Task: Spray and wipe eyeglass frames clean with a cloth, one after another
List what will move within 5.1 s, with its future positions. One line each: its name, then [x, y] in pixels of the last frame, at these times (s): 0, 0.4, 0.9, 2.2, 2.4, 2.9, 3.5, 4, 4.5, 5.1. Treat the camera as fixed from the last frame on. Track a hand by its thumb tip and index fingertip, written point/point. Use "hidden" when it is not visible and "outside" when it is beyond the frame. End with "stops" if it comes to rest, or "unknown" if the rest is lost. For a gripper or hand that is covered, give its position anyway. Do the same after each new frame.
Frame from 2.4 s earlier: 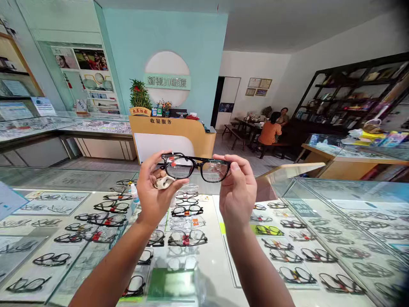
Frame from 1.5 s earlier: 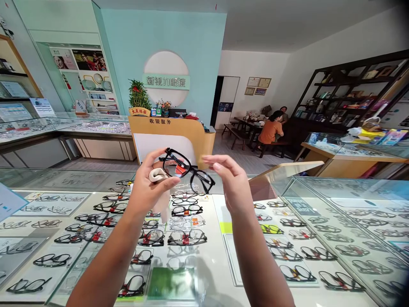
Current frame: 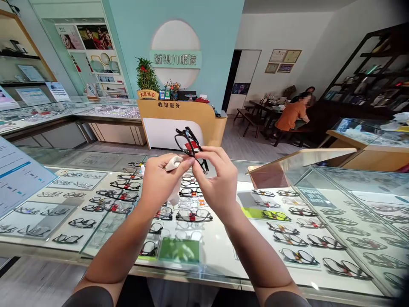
black-framed eyeglasses: [192, 150] [172, 161] [161, 183] [162, 200] stops
clear-framed eyeglasses: hidden hidden hidden [167, 177] [167, 177] [166, 177] [191, 150] [195, 153] stops
beige cleaning cloth: [173, 165] [150, 175] [147, 176] hidden hidden hidden [169, 163] stops
left hand: [194, 160]/[189, 167] [176, 171]/[169, 174] [159, 182]/[154, 185] [162, 189]/[160, 184] [163, 186]/[162, 180] [160, 179]/[159, 179] [186, 152]/[183, 155] [189, 155]/[188, 155] [186, 155]/[182, 161] [184, 153]/[184, 158]
right hand: [195, 160]/[191, 160] [175, 178]/[171, 173] [188, 195]/[194, 195] [211, 187]/[214, 191] [211, 186]/[214, 191] [213, 187]/[216, 189] [200, 156]/[203, 165] [196, 159]/[199, 166] stops

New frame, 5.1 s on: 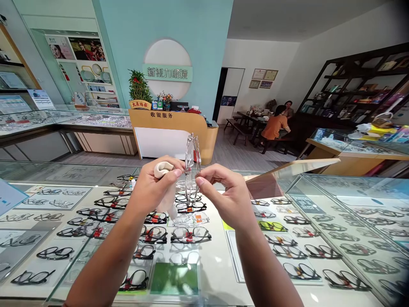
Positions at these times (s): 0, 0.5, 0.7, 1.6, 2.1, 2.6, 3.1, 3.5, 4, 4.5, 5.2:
clear-framed eyeglasses: [192, 169] [190, 166] [189, 166] [191, 167] [190, 166] [166, 157] [195, 159] [203, 166] [217, 174] [217, 183] [214, 182]
beige cleaning cloth: [165, 179] [166, 179] [166, 180] [172, 178] [170, 180] [157, 176] [174, 185] [159, 205] [183, 233] [185, 236] [185, 236]
left hand: [181, 170]/[181, 174] [185, 173]/[180, 173] [182, 173]/[180, 173] [184, 173]/[183, 175] [184, 171]/[182, 175] [164, 157]/[156, 157] [189, 169]/[183, 167] [185, 174]/[176, 166] [191, 206]/[193, 195] [170, 190]/[170, 180] [141, 185]/[140, 182]
right hand: [197, 178]/[200, 186] [196, 177]/[196, 183] [198, 176]/[196, 183] [196, 168]/[215, 148] [208, 170]/[212, 143] [208, 173]/[206, 153] [185, 184]/[183, 162] [192, 184]/[188, 162] [206, 186]/[203, 173] [206, 193]/[203, 180] [206, 194]/[202, 183]

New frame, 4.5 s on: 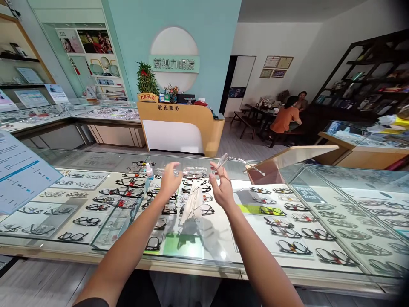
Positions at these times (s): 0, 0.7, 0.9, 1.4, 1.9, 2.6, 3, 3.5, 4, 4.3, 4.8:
clear-framed eyeglasses: [220, 165] [219, 165] [218, 165] [211, 169] [197, 181] [204, 176] [206, 173] [207, 174] [209, 172] [213, 170] [218, 169]
small spray bottle: [149, 172] [150, 167] [158, 162] [180, 177] [180, 181] [188, 186] [164, 164] [150, 166] [150, 169] stops
left hand: [179, 172]/[179, 165] [154, 168]/[153, 166] [162, 161]/[161, 159] [176, 162]/[181, 182] [183, 171]/[182, 186] [195, 183]/[183, 192] [168, 162]/[169, 169] [152, 171]/[151, 167] [154, 173]/[149, 167] [157, 166]/[145, 157] [195, 185]/[196, 187]
right hand: [211, 173]/[209, 163] [211, 174]/[207, 165] [211, 174]/[207, 166] [207, 176]/[199, 172] [196, 184]/[187, 191] [203, 178]/[192, 181] [205, 175]/[195, 177] [205, 175]/[195, 177] [207, 174]/[196, 176] [212, 172]/[201, 173] [217, 169]/[206, 169]

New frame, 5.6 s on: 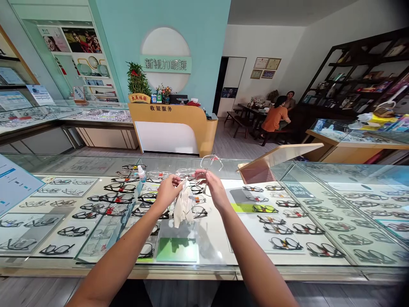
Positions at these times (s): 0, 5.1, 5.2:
clear-framed eyeglasses: [208, 171] [186, 137] [186, 138]
beige cleaning cloth: [183, 203] [176, 151] [175, 151]
left hand: [183, 184]/[182, 183] [185, 156]/[182, 155] [187, 157]/[183, 157]

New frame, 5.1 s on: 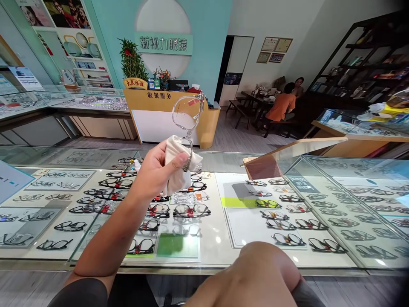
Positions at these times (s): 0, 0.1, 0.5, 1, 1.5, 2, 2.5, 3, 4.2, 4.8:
clear-framed eyeglasses: [189, 130] [189, 131] [198, 144] [199, 145] [190, 138] [190, 139] [195, 140] [199, 143] [185, 156] [182, 157]
beige cleaning cloth: [180, 162] [181, 164] [190, 171] [188, 167] [181, 165] [180, 161] [185, 162] [187, 161] [177, 157] [178, 156]
left hand: [188, 154]/[184, 152] [191, 157]/[185, 155] [206, 171]/[203, 158] [201, 157]/[198, 158] [187, 159]/[188, 157] [191, 155]/[184, 153] [193, 153]/[189, 157] [202, 158]/[194, 151] [175, 136]/[182, 151] [183, 146]/[182, 145]

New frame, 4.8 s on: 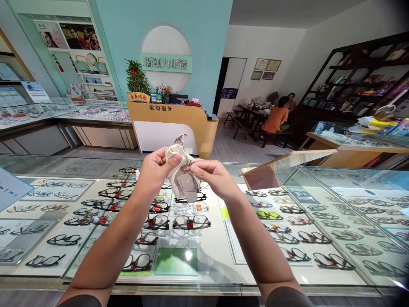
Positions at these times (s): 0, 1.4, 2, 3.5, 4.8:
clear-framed eyeglasses: [184, 167] [179, 166] [184, 170] [194, 155] [197, 170]
beige cleaning cloth: [180, 166] [175, 161] [178, 163] [157, 163] [157, 171]
left hand: [185, 157]/[183, 156] [179, 151]/[182, 153] [181, 154]/[178, 158] [160, 143]/[155, 144] [185, 179]/[176, 145]
right hand: [188, 168]/[185, 176] [182, 167]/[179, 172] [181, 175]/[179, 179] [204, 158]/[201, 169] [225, 160]/[212, 164]

